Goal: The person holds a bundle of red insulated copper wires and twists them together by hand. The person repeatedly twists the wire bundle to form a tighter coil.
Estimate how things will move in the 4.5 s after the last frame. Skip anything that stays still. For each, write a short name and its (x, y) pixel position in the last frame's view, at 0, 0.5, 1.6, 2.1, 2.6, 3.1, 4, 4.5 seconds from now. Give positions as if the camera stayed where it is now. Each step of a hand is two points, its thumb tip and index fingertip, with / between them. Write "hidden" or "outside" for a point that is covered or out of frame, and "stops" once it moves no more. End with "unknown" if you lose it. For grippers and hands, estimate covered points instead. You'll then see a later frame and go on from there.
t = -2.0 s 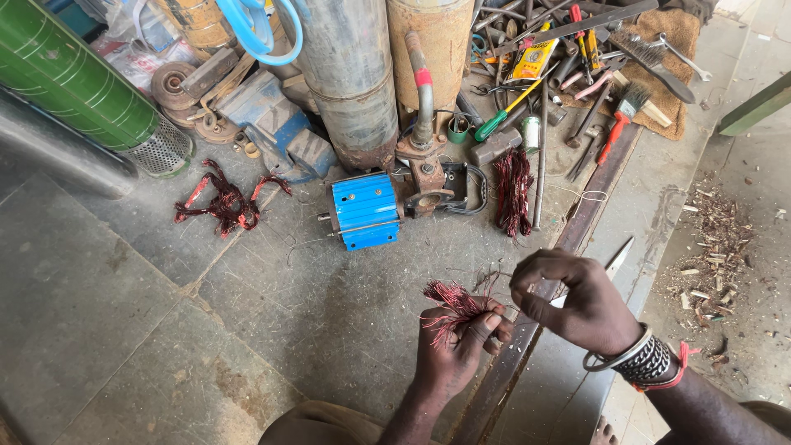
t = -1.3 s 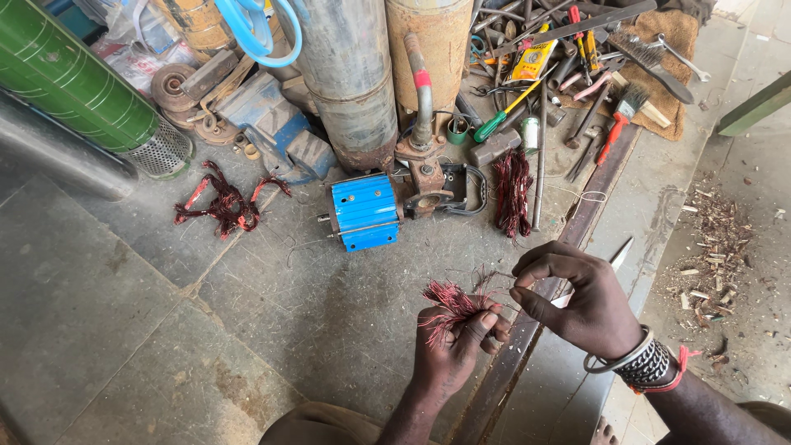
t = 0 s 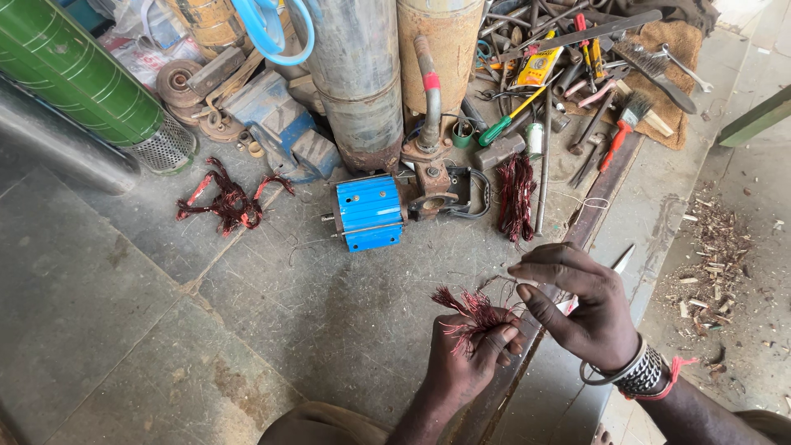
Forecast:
bundle of red copper wires with frayed cut ends: (480, 319) (474, 314) (473, 314) (481, 317) (477, 312) (475, 302) stops
left hand: (511, 326)/(517, 323) (505, 322)/(511, 319) (504, 323)/(512, 319) (509, 328)/(515, 328) (507, 326)/(501, 310) (490, 312)/(496, 305) (492, 316)/(499, 313) (489, 315)/(496, 314)
right hand: (524, 294)/(517, 272) (527, 300)/(523, 291) (529, 284)/(517, 280) (518, 307)/(506, 293) (512, 309)/(502, 291) (505, 305)/(491, 290) (506, 304)/(499, 300) (517, 306)/(516, 294)

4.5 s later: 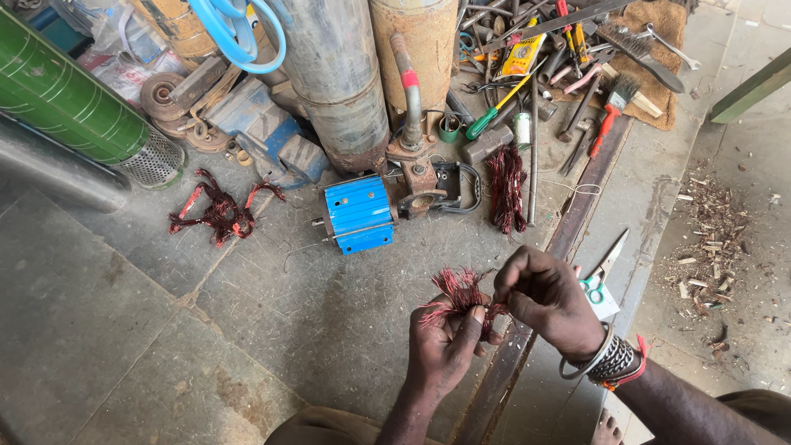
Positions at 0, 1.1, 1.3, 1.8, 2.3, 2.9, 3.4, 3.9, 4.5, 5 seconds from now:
right hand: (507, 301)/(506, 288) (503, 298)/(496, 271) (493, 298)/(481, 281) (488, 301)/(485, 296) (502, 303)/(506, 297) (488, 307)/(481, 298) (488, 305)/(483, 301) (497, 310)/(488, 294) (498, 297)/(508, 290) (488, 303)/(483, 301)

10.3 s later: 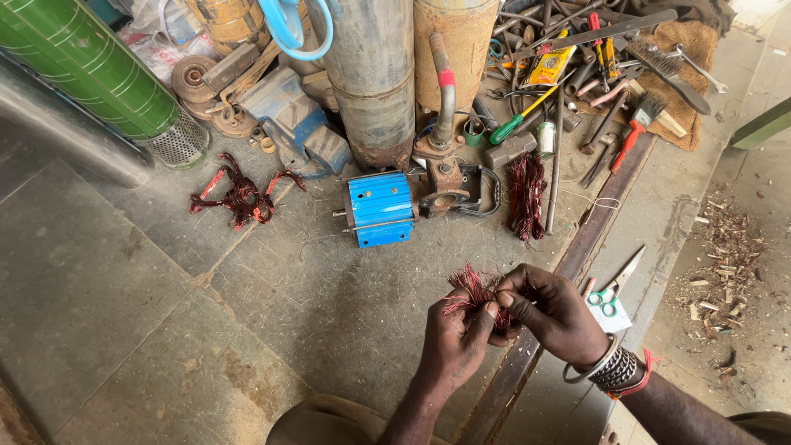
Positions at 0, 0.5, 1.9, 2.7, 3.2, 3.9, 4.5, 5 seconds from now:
right hand: (505, 300)/(498, 299) (507, 300)/(503, 301) (506, 302)/(498, 299) (507, 305)/(500, 303) (508, 305)/(511, 300) (505, 302)/(510, 294) (514, 293)/(516, 295) (518, 286)/(507, 293)

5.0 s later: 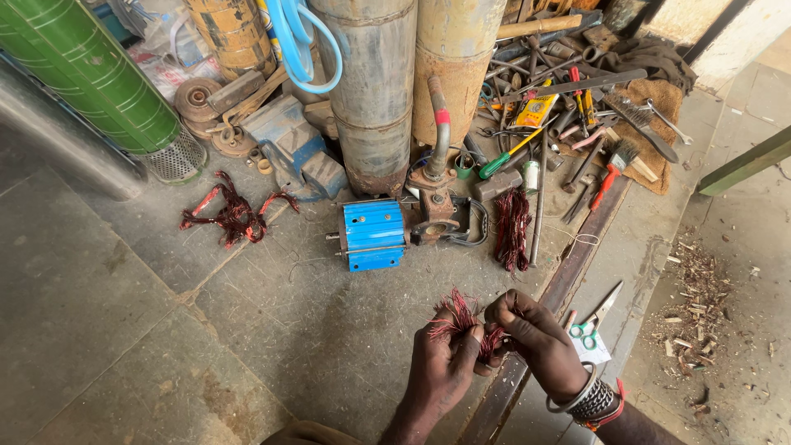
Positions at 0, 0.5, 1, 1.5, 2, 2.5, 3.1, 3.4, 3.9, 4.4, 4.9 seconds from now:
right hand: (507, 312)/(496, 320) (491, 323)/(485, 323) (489, 327)/(487, 329) (498, 330)/(487, 315) (493, 325)/(486, 321) (494, 326)/(490, 326) (503, 336)/(491, 310) (495, 328)/(492, 329) (497, 328)/(492, 319) (496, 333)/(491, 318) (500, 322)/(494, 312)

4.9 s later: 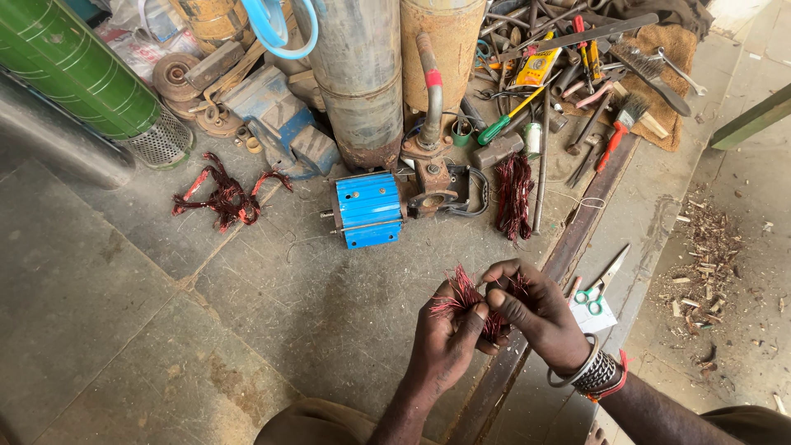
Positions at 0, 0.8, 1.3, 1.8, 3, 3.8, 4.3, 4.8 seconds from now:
left hand: (482, 302)/(483, 302) (484, 303)/(491, 295) (477, 300)/(485, 301) (480, 304)/(484, 311) (483, 307)/(486, 313) (483, 305)/(490, 312) (487, 309)/(494, 314) (488, 309)/(496, 308)
right hand: (499, 297)/(492, 286) (493, 303)/(486, 296) (498, 291)/(501, 284) (491, 301)/(485, 300) (494, 308)/(492, 296) (513, 287)/(500, 292) (499, 297)/(492, 295) (491, 300)/(490, 301)

